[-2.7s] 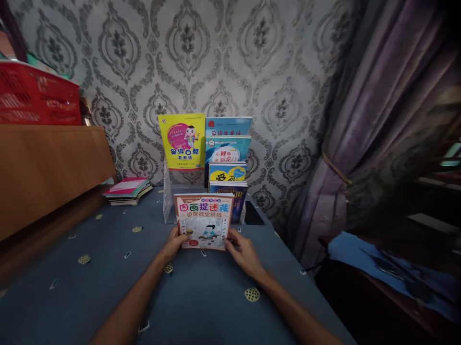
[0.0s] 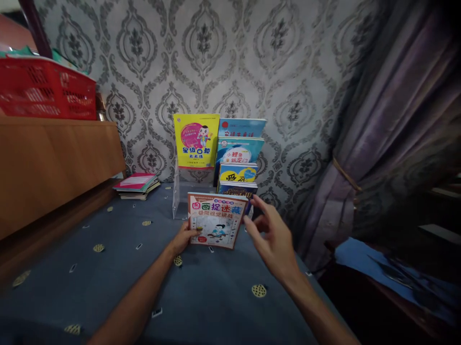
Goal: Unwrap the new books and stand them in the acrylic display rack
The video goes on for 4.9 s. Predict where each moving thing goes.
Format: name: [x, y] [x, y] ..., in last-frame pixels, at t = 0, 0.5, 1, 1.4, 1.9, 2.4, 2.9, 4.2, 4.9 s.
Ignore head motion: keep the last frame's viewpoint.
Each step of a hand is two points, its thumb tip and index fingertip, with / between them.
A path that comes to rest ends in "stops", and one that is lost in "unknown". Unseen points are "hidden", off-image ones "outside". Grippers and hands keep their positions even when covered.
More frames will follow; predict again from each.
brown-bordered picture book: [215, 221] [212, 216] [196, 206] [193, 163] [197, 148] [196, 147] [196, 146] [196, 160] [196, 160]
left hand: [202, 235]/[204, 224] [201, 229]/[200, 216] [185, 212]/[179, 204] [177, 172]/[174, 164] [182, 158]/[180, 149] [182, 157]/[181, 148] [183, 157]/[182, 145] [179, 157]/[179, 157] [178, 158]/[179, 157]
right hand: [248, 236]/[252, 214] [227, 218]/[223, 213] [214, 209]/[210, 211] [211, 169]/[207, 167] [212, 152]/[211, 151] [212, 142]/[210, 133] [211, 140]/[210, 132] [204, 173]/[196, 172] [202, 182]/[195, 181]

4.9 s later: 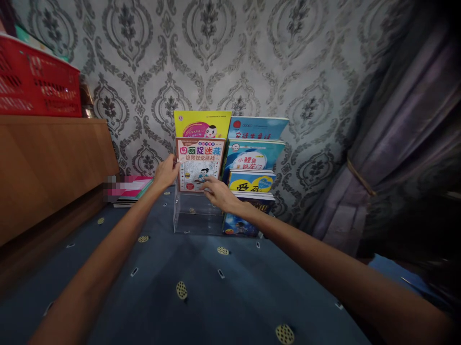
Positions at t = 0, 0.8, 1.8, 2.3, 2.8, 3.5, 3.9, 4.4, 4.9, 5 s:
pink picture book: [131, 187] [131, 187] [131, 188] [130, 188] [127, 196] [145, 223] [147, 235] [160, 261] [196, 290] [205, 291]
left hand: [178, 164]/[178, 162] [177, 170]/[178, 169] [140, 202]/[137, 189] [129, 203]/[133, 191] [138, 201]/[136, 203] [167, 224]/[162, 226] [170, 243]/[167, 245] [189, 273]/[187, 274] [235, 333]/[233, 333] [244, 338]/[242, 338]
right hand: [206, 192]/[198, 191] [204, 218]/[197, 217] [193, 265]/[185, 264] [193, 265]/[184, 263] [192, 265]/[185, 264] [192, 266]/[184, 265] [193, 263]/[184, 262] [203, 255]/[195, 254] [232, 261]/[222, 259] [236, 260]/[226, 259]

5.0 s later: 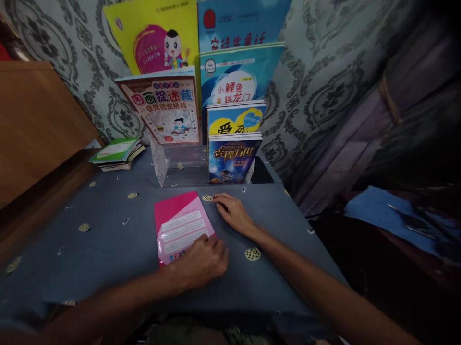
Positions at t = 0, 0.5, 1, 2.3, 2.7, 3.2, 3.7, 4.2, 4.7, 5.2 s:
pink picture book: [183, 230] [224, 230] [227, 235] [232, 235] [246, 233] [245, 232] [246, 233] [246, 233] stops
left hand: [219, 258]/[218, 258] [278, 292]/[263, 275] [226, 213]/[227, 206] [232, 213]/[233, 203] [244, 212]/[245, 203] [214, 207]/[216, 200] stops
right hand: [218, 204]/[209, 203] [249, 198]/[239, 195] [243, 207]/[235, 204] [242, 211]/[234, 205] [252, 200]/[246, 198] [245, 202]/[236, 198] [218, 208]/[205, 194] [216, 207]/[210, 195] [228, 208]/[225, 196] [245, 207]/[241, 196]

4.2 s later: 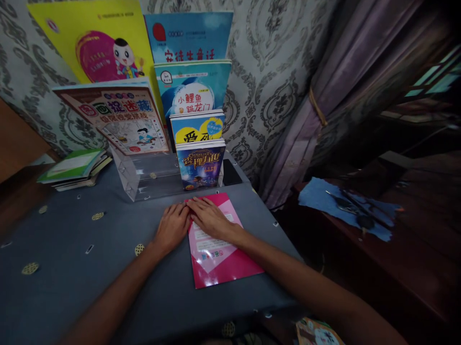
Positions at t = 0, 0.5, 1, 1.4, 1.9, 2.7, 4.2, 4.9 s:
pink picture book: [221, 237] [221, 238] [220, 240] [219, 240] [218, 240] [219, 234] [215, 228] [214, 227]
left hand: [187, 215]/[191, 209] [187, 215]/[190, 209] [189, 213]/[191, 210] [218, 204]/[222, 197] [219, 203]/[223, 197] [217, 200]/[222, 194] [232, 211]/[235, 207] [234, 224]/[238, 218]
right hand: [191, 215]/[184, 203] [202, 214]/[199, 202] [218, 211]/[214, 200] [228, 206]/[219, 195] [233, 212]/[220, 201] [242, 272]/[232, 236] [234, 261]/[231, 230] [243, 256]/[235, 238]

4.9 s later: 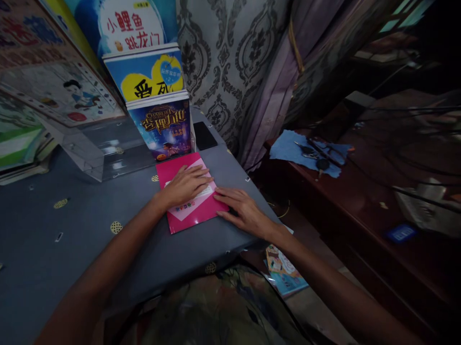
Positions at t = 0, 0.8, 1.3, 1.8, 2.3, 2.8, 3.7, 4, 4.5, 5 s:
pink picture book: [189, 192] [187, 189] [189, 193] [186, 191] [186, 190] [186, 190] [193, 190] [196, 195] [198, 174] [187, 195]
left hand: [208, 186]/[213, 180] [218, 213]/[222, 202] [219, 234]/[220, 213] [186, 251]/[189, 227] [176, 250]/[179, 232] [175, 248]/[180, 230] [172, 210]/[187, 203] [168, 210]/[185, 203] [153, 184]/[160, 185] [161, 182]/[162, 190]
right hand: [217, 212]/[209, 198] [228, 220]/[217, 214] [228, 223]/[222, 222] [227, 224]/[219, 222] [178, 250]/[165, 228] [160, 216]/[155, 201] [196, 172]/[191, 164] [198, 176]/[191, 166] [221, 167]/[203, 180] [210, 195]/[215, 197]

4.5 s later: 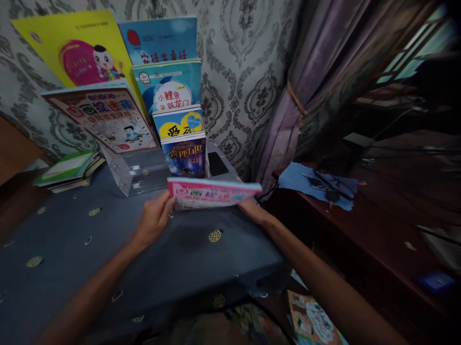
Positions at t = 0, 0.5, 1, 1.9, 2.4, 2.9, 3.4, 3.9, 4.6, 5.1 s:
pink picture book: [210, 195] [200, 213] [203, 216] stops
left hand: [175, 199]/[180, 201] [179, 199]/[178, 207] [175, 202]/[175, 202] [176, 202]/[179, 192] [176, 197]/[180, 192] [181, 195]/[185, 190] [182, 193]/[185, 190] [201, 188]/[208, 185] [204, 189]/[213, 185] [203, 191]/[214, 188]
right hand: [230, 191]/[215, 201] [220, 214]/[225, 218] [217, 213]/[224, 216] [174, 203]/[172, 190] [183, 201]/[182, 190] [188, 201]/[185, 190] [205, 193]/[202, 186] [214, 185]/[208, 174] [219, 197]/[208, 191] [223, 201]/[209, 194]

